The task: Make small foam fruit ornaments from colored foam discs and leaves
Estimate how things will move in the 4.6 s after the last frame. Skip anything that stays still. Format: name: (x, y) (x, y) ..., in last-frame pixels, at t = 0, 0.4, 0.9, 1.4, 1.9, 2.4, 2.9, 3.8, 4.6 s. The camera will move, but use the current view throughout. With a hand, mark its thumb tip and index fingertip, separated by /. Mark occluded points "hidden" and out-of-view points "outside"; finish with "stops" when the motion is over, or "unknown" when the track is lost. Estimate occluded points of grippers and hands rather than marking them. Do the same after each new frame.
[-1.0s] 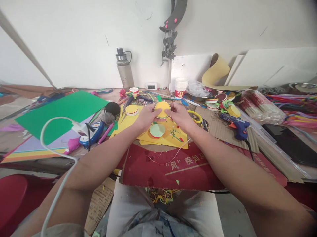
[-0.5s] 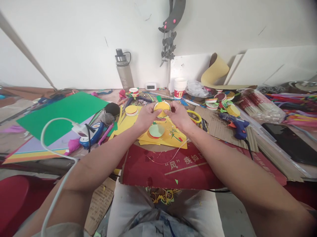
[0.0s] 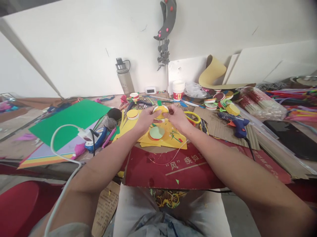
yellow foam disc ornament with green leaf: (160, 112) (158, 111) (158, 113) (163, 118) (163, 117) (163, 117) (163, 117) (152, 108) (146, 105)
left hand: (165, 111)/(162, 112) (153, 112)/(160, 110) (163, 111)/(161, 111) (167, 114)/(167, 115) (165, 113)/(166, 113) (166, 112)/(166, 114) (166, 112)/(165, 114) (154, 106)/(152, 106) (148, 106)/(146, 104)
right hand: (162, 114)/(165, 112) (162, 115)/(163, 108) (163, 109)/(164, 108) (165, 108)/(168, 110) (166, 107)/(168, 110) (167, 107)/(168, 109) (167, 107)/(169, 109) (173, 105)/(171, 107) (156, 128)/(156, 126)

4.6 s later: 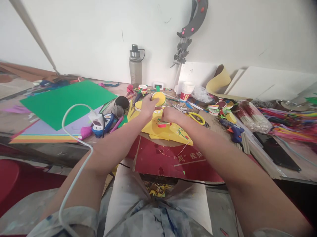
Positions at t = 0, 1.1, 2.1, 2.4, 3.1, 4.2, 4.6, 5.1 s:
yellow foam disc ornament with green leaf: (158, 99) (157, 91) (152, 88) (152, 89) (145, 84) (167, 99) (167, 100) (164, 100)
small green foam leaf: hidden (171, 112) hidden hidden (152, 117) (168, 105) stops
left hand: (160, 99)/(159, 98) (156, 90)/(154, 90) (151, 86)/(149, 87) (150, 87)/(149, 87) (142, 82)/(143, 82) (168, 97)/(167, 98) (170, 102)/(167, 100) (169, 102)/(165, 99)
right hand: (162, 122)/(163, 120) (172, 114)/(172, 113) (149, 123)/(146, 123) (149, 123)/(146, 123) (157, 117)/(155, 118) (168, 108)/(174, 107) (167, 107)/(174, 108) (166, 109)/(170, 114)

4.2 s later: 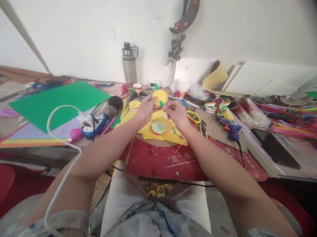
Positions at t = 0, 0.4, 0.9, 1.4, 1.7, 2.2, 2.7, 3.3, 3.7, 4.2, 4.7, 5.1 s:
yellow foam disc ornament with green leaf: (159, 98) (160, 99) (157, 99) (157, 99) (156, 98) (160, 101) (160, 100) (160, 101) (164, 104) (158, 100) (162, 99) (158, 98)
small green foam leaf: (162, 104) (162, 105) (161, 106) (161, 104) (164, 105) (165, 101) (165, 105) (166, 110) (164, 108) (166, 101) (163, 105) (162, 106)
left hand: (161, 96)/(160, 97) (163, 101)/(160, 98) (162, 100)/(158, 98) (158, 99)/(157, 98) (157, 98)/(156, 99) (164, 103)/(160, 101) (162, 103)/(161, 99) (161, 104)/(161, 101) (165, 109)/(164, 106) (158, 100)/(156, 99) stops
right hand: (161, 107)/(168, 106) (160, 106)/(168, 107) (160, 108)/(164, 113) (161, 111)/(165, 112) (166, 110)/(170, 109) (169, 107)/(171, 107) (170, 110)/(171, 109) (171, 111)/(172, 109) (167, 111)/(166, 110) (166, 103)/(168, 103) (164, 106)/(169, 106) (161, 104)/(166, 110)

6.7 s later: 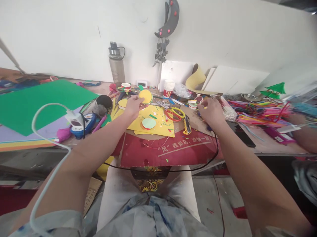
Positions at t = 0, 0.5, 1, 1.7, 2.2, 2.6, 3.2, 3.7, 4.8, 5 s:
dark blue hot glue gun: (204, 113) (210, 117) (210, 91) (164, 103) stops
right hand: (198, 105)/(200, 105) (210, 121)/(213, 123) (191, 97)/(191, 96) (162, 111)/(162, 101) stops

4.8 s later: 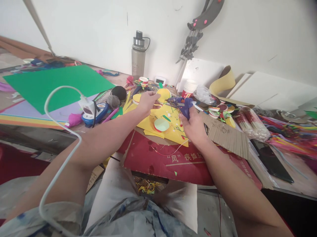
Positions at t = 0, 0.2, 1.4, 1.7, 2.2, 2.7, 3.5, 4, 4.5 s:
small green foam leaf: (167, 118) (167, 118) (167, 118) (167, 118) (167, 118) (168, 114) (170, 108) (170, 103) (170, 104)
dark blue hot glue gun: (186, 106) (186, 106) (192, 103) (225, 110) (229, 131) (234, 136) stops
left hand: (161, 95)/(158, 97) (162, 95)/(158, 97) (160, 94)/(157, 95) (159, 94)/(156, 95) (160, 94)/(157, 96) (158, 96)/(157, 96) (159, 94)/(157, 95) (166, 99)/(163, 98) (168, 99)/(164, 98)
right hand: (180, 115)/(182, 105) (180, 115)/(182, 104) (184, 110)/(185, 106) (215, 117)/(218, 119) (229, 130)/(235, 135) (167, 118)/(168, 119) (169, 111)/(171, 110) (170, 105)/(176, 105) (170, 105)/(176, 105)

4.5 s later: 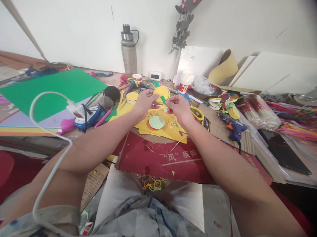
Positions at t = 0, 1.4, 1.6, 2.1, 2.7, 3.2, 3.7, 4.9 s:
left hand: (162, 94)/(157, 94) (158, 96)/(156, 94) (159, 96)/(156, 94) (158, 95)/(156, 95) (160, 96)/(157, 95) (164, 99)/(161, 96) stops
right hand: (165, 101)/(171, 100) (164, 103)/(166, 108) (164, 103)/(166, 108) (165, 100)/(166, 106) (167, 101)/(166, 102) stops

